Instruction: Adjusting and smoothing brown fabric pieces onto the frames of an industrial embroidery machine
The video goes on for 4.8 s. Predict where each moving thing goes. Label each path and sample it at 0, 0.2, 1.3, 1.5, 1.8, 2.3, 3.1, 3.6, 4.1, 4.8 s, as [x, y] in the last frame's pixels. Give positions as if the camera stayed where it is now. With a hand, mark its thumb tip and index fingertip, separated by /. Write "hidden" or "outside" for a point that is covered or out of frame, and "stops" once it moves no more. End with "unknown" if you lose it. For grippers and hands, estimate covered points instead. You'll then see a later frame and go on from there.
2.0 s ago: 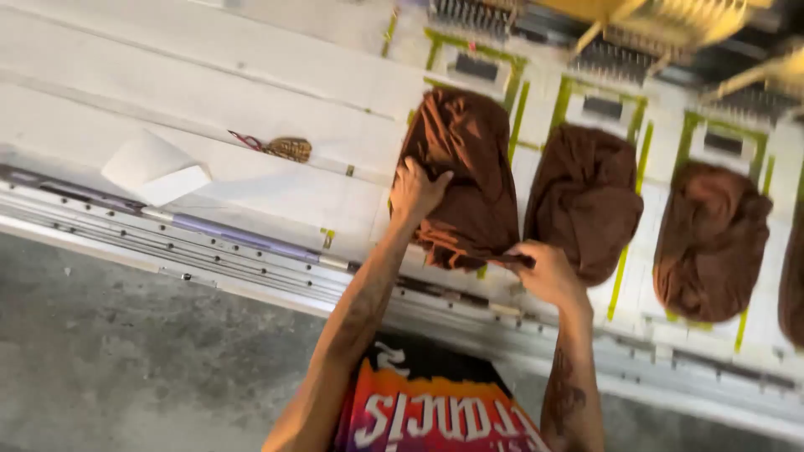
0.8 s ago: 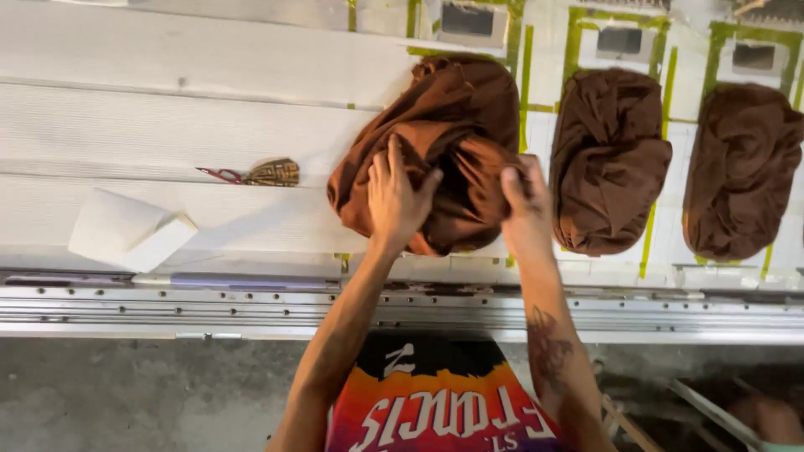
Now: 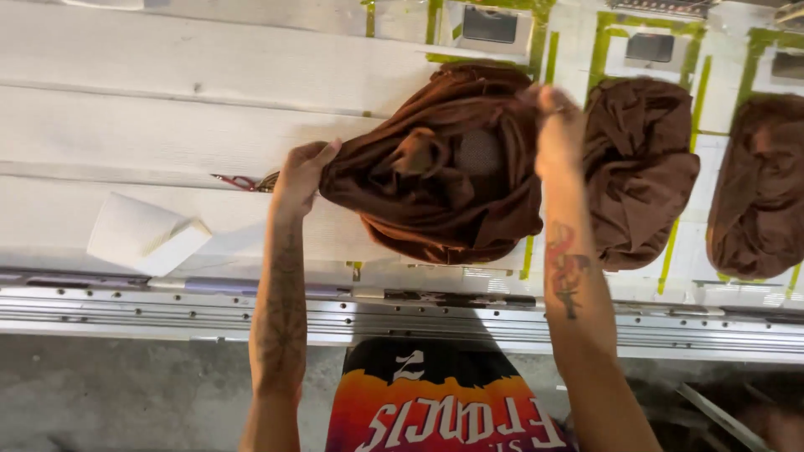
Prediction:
brown fabric shirt: [442, 163] [439, 160] [447, 209] [447, 207] [443, 200] [450, 173] [444, 155] [441, 154] [441, 144] [441, 169]
left hand: [340, 142]/[343, 150] [397, 174]/[393, 159] [337, 266]/[337, 242] [409, 261]/[391, 222] [437, 228]/[428, 198] [425, 34]/[408, 59] [432, 41]/[427, 6] outside unknown
right hand: [541, 90]/[536, 88] [515, 126]/[523, 114] [411, 362]/[403, 354] [438, 263]/[437, 247] [537, 175]/[538, 173] [489, 115]/[499, 83] [455, 20]/[443, 13] [449, 13]/[459, 5] [485, 10]/[493, 20] [465, 270]/[460, 244]

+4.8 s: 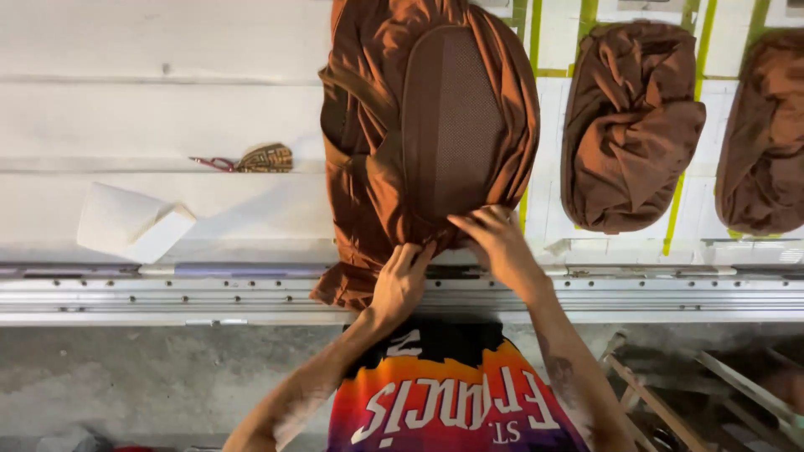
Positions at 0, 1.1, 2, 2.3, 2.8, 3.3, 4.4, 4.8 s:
brown fabric shirt: [427, 141] [440, 146] [436, 114] [424, 116] [432, 118] [426, 125] [430, 122] [436, 116]
left hand: [419, 265]/[434, 244] [467, 88]/[517, 63] unknown
right hand: [457, 245]/[451, 218] [512, 223]/[521, 225] [528, 168]/[544, 158] [520, 44]/[518, 40] [536, 29]/[541, 28] [542, 35]/[538, 39] [545, 34]/[555, 41] [556, 22]/[558, 35]

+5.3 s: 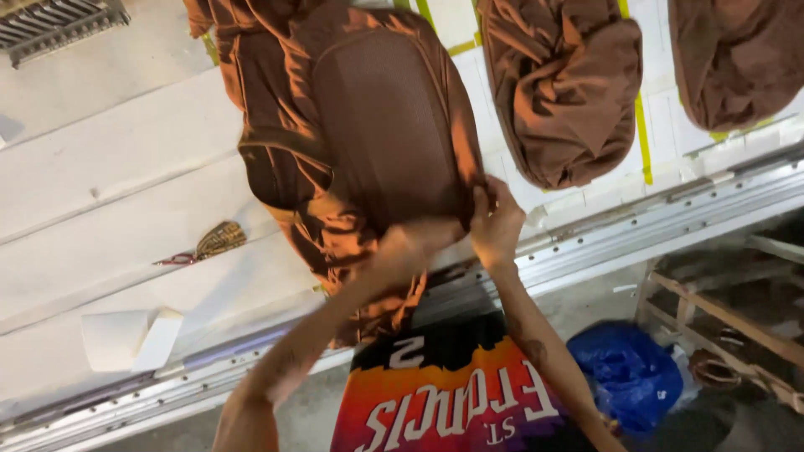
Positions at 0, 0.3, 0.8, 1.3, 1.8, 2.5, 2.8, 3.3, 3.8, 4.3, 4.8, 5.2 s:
brown fabric shirt: [358, 144] [360, 140] [362, 162] [365, 162] [363, 163] [363, 154] [368, 160] stops
brown fabric shirt: [563, 83] [563, 83] [563, 83] [563, 83] [563, 83] [563, 83] [564, 71] [566, 99] [550, 107] [567, 96] [543, 81] [542, 66]
left hand: [447, 243]/[458, 222] [480, 161]/[480, 162] [480, 270]/[473, 232] [402, 224]/[360, 192] [398, 251]/[336, 215] [320, 137]/[285, 120] [521, 90]/[504, 76] [541, 251]/[536, 247] [635, 235]/[605, 195] [577, 152]/[545, 124] [522, 81]/[474, 74] [554, 78]/[512, 44]
right hand: [477, 190]/[485, 181] [489, 192]/[487, 187] [474, 219]/[482, 187] [449, 235]/[464, 185] [402, 305]/[398, 263] [567, 217]/[547, 184] [576, 110]/[605, 43] [663, 189]/[657, 160] [592, 134]/[609, 103] [613, 169]/[600, 145] outside/[625, 0] outside

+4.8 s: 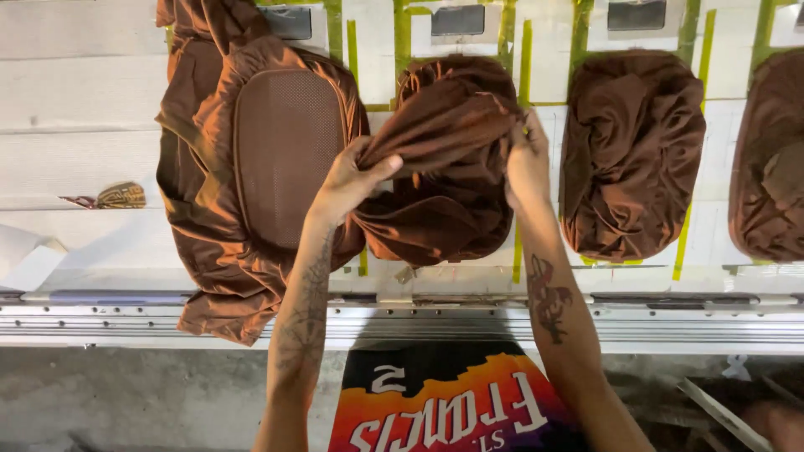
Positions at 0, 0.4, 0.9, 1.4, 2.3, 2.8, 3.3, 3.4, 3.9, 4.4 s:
left hand: [388, 154]/[369, 135] [436, 161]/[397, 121] [397, 226]/[402, 216] [438, 183]/[418, 163] [396, 262]/[394, 269] [387, 197]/[387, 197] [401, 230]/[392, 228] [432, 260]/[426, 251] [419, 255]/[418, 243] [437, 270]/[422, 260]
right hand: [505, 122]/[493, 118] [504, 70]/[559, 22] [526, 149]/[537, 129] [457, 209]/[464, 196] [423, 42]/[419, 48] [431, 250]/[426, 226] [438, 297]/[428, 297] [444, 281]/[448, 265] [452, 260]/[443, 251] [440, 251]/[442, 243]

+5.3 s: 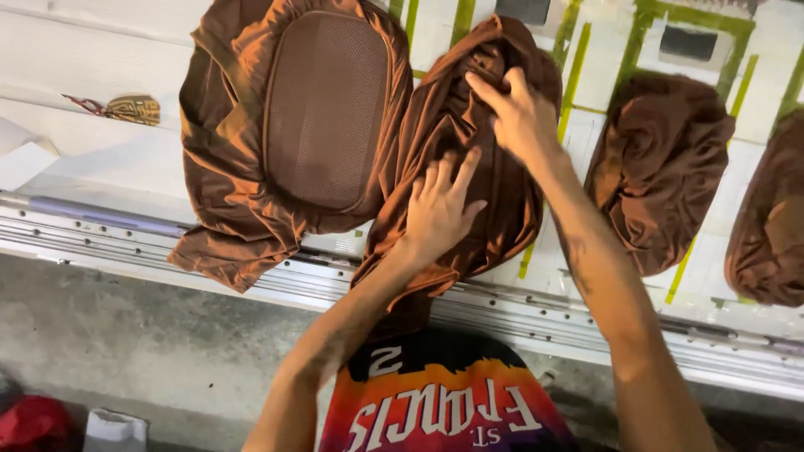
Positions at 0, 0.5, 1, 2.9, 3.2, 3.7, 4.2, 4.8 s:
brown fabric shirt: [465, 169] [463, 137] [474, 140] [465, 119] [475, 113] [477, 115] [474, 122] [480, 111]
left hand: [466, 198]/[466, 158] [451, 131]/[425, 90] [478, 28]/[481, 19] outside [441, 99]/[454, 69] [411, 241]/[410, 249] [411, 205]/[403, 205] [448, 161]/[432, 122]
right hand: [499, 106]/[477, 79] outside [572, 33]/outside outside [493, 62]/[501, 27] [437, 78]/[421, 58] [436, 65]/[435, 57] [409, 23]/[407, 13]

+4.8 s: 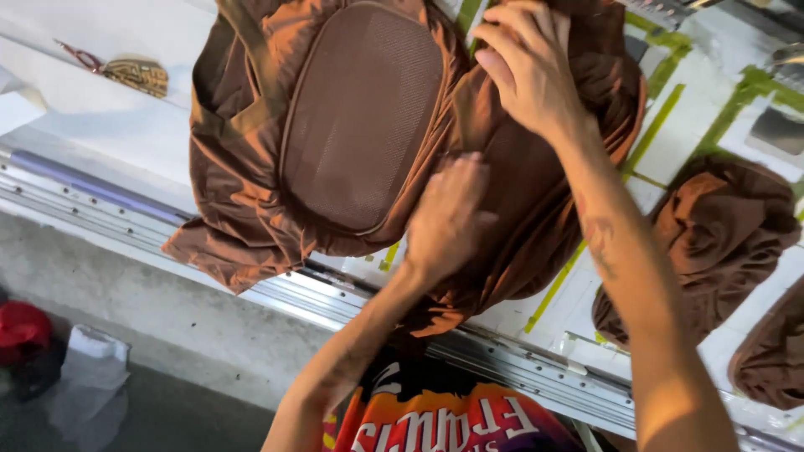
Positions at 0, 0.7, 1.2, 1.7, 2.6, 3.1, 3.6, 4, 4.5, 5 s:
brown fabric shirt: [534, 176] [531, 173] [537, 174] [530, 168] [528, 176] [519, 192] [520, 186] [538, 182] [547, 190] [538, 185]
left hand: [481, 212]/[475, 170] [494, 136]/[461, 96] [483, 128]/[476, 113] [476, 118]/[467, 115] [514, 149]/[497, 95] [435, 305]/[451, 262] [612, 131]/[643, 145] [653, 128]/[658, 131] [635, 145]/[648, 166] [630, 200]/[635, 192]
right hand: [479, 56]/[479, 38] [487, 67]/[497, 67] [473, 35]/[498, 56] [518, 69]/[507, 48] [523, 62]/[530, 50] [498, 287]/[513, 279] [542, 300]/[551, 296] [521, 302]/[544, 291] [569, 262]/[587, 278] [591, 265]/[618, 244]

